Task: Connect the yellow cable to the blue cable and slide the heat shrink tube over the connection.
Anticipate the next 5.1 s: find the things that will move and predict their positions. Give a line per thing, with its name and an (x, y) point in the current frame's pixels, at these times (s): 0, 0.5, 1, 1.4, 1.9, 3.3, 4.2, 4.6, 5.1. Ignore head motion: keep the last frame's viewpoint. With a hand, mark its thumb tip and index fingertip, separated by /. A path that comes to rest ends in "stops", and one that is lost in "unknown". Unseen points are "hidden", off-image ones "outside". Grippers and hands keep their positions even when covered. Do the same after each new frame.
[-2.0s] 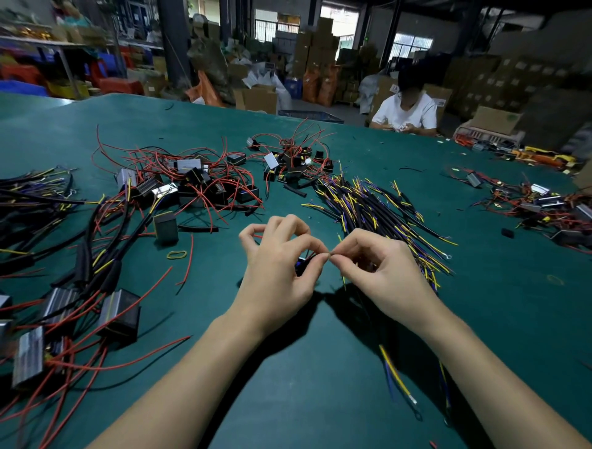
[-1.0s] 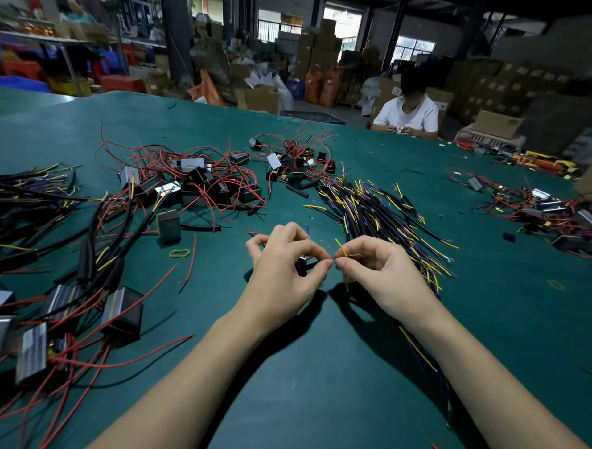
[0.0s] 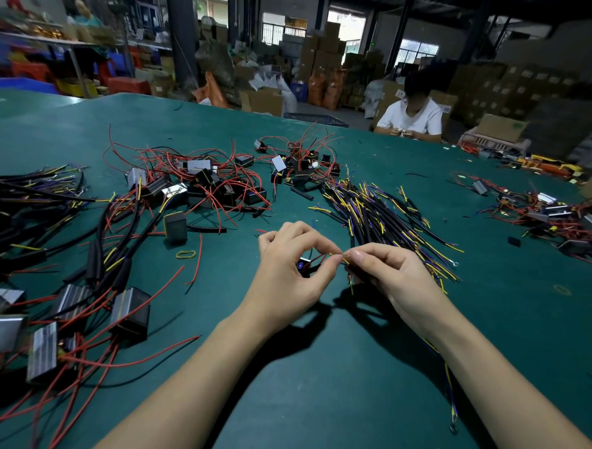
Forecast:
small black module with red and blue leads: (303, 267) (314, 285) (305, 262) (304, 266) (301, 265) (300, 270) (298, 264) (297, 263) (299, 269)
black-sleeved cable with yellow and blue wires: (398, 317) (398, 321) (384, 314) (383, 314) (384, 317) (384, 315) (380, 315) stops
left hand: (344, 255)/(344, 255) (353, 282)/(355, 283) (337, 249)/(344, 253) (339, 262)/(346, 255) (337, 258)/(334, 264) (321, 264)/(346, 255) (326, 257)/(330, 268) (325, 260)/(329, 267) (329, 268)/(335, 273)
right hand: (350, 256)/(339, 261) (351, 251)/(347, 260) (340, 257)/(341, 262) (341, 258)/(352, 260) (340, 255)/(341, 268) (331, 267)/(329, 266) (333, 265)/(337, 271) (338, 270)/(335, 276) (330, 271)/(331, 267)

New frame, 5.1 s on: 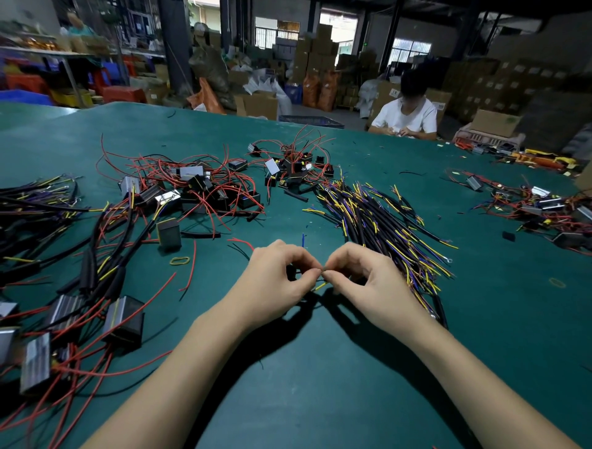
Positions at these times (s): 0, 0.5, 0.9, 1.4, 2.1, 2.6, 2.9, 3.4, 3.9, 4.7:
small black module with red and blue leads: (292, 272) (293, 270) (298, 273) (304, 277) (304, 278) (305, 307) (308, 303) hidden hidden (304, 297)
black-sleeved cable with yellow and blue wires: (370, 317) (370, 317) (380, 315) (381, 315) (382, 314) (384, 313) (385, 313) (391, 314) (389, 314) (386, 313)
left hand: (322, 270)/(328, 275) (320, 262)/(322, 277) (319, 263)/(321, 268) (325, 263)/(322, 270) (326, 264)/(327, 268) (321, 256)/(324, 271) (324, 259)/(328, 268) (319, 265)/(320, 268) (323, 263)/(323, 273) (324, 267)/(321, 267)
right hand: (323, 272)/(324, 269) (325, 266)/(327, 270) (325, 264)/(324, 270) (328, 269)/(331, 273) (329, 268)/(328, 274) (336, 255)/(340, 264) (335, 258)/(327, 262) (330, 263)/(328, 264) (336, 263)/(336, 268) (329, 267)/(325, 268)

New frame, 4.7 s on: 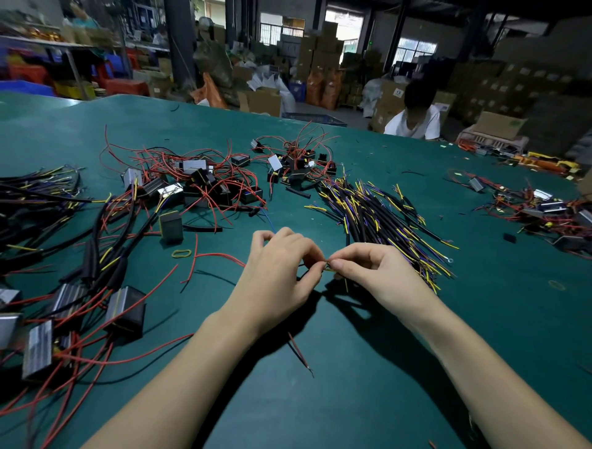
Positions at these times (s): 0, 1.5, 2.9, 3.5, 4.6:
small black module with red and blue leads: (303, 292) (292, 294) hidden (299, 299) (295, 303)
right hand: (329, 263)/(326, 264) (332, 259)/(334, 261) (332, 268)/(332, 277) (332, 268)/(330, 276) (334, 269)/(338, 278)

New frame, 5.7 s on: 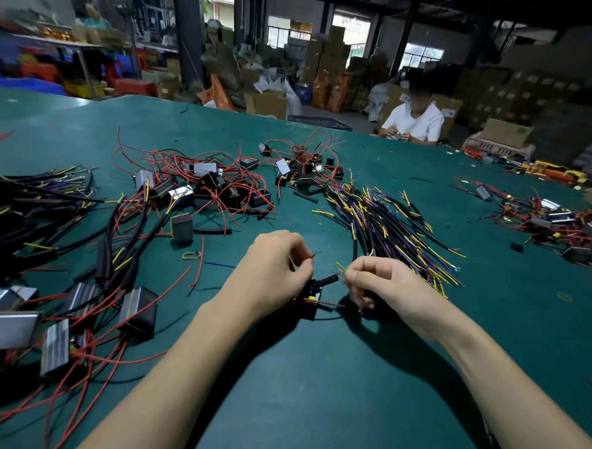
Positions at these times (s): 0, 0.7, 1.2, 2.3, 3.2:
small black module with red and blue leads: (304, 302) (307, 313) (312, 313) (301, 311) (294, 312)
black-sleeved cable with yellow and blue wires: (402, 322) (403, 323) (404, 325) (373, 309) (373, 298)
left hand: (311, 259)/(311, 263) (327, 284)/(334, 278) (334, 274)/(335, 279) (329, 271)/(327, 279) (325, 273)/(320, 279)
right hand: (342, 273)/(345, 286) (342, 278)/(343, 287) (342, 271)/(342, 280) (337, 277)/(340, 281) (293, 204)/(288, 214)

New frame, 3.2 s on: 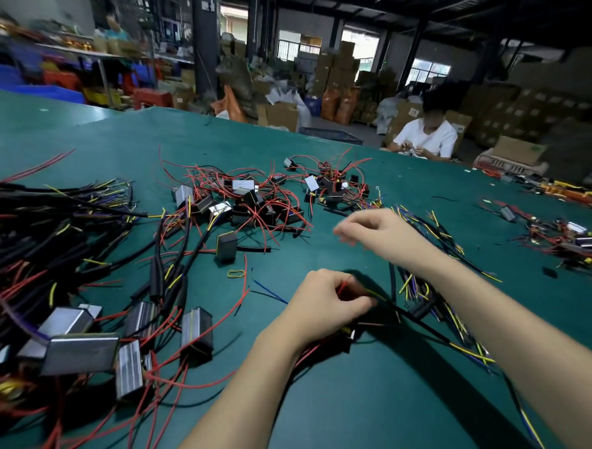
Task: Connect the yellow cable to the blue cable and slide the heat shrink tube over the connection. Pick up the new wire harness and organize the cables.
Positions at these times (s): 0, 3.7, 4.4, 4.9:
right hand: (339, 227)/(333, 236) (174, 264)/(167, 258) (294, 242)/(292, 242) (268, 246)/(259, 244)

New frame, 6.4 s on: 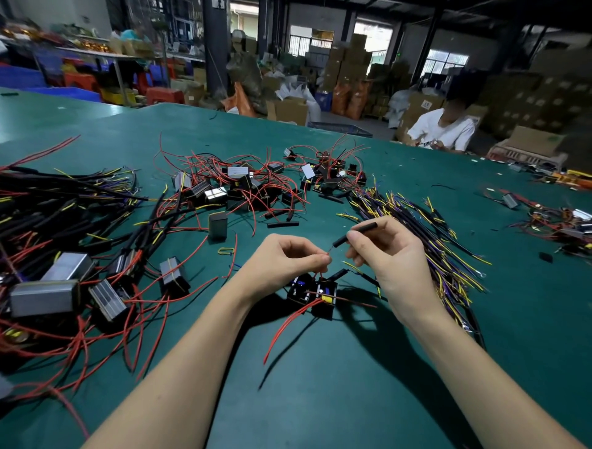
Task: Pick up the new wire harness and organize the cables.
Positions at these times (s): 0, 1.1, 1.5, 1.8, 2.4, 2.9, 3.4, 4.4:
black heat shrink tube: (354, 234) (357, 237) (339, 251) (330, 261) (329, 266) (319, 268) (319, 263) (318, 255)
left hand: (328, 259)/(327, 264) (331, 263)/(329, 265) (330, 276)/(328, 261) (329, 254)/(331, 246) (319, 255)/(322, 258) (309, 282)/(316, 277) (330, 265)/(330, 260) (323, 255)/(322, 262)
right hand: (349, 233)/(352, 235) (351, 236)/(354, 240) (334, 251)/(333, 259) (323, 261)/(332, 273) (323, 264)/(332, 273) (315, 269)/(322, 281) (318, 267)/(332, 282) (320, 269)/(320, 278)

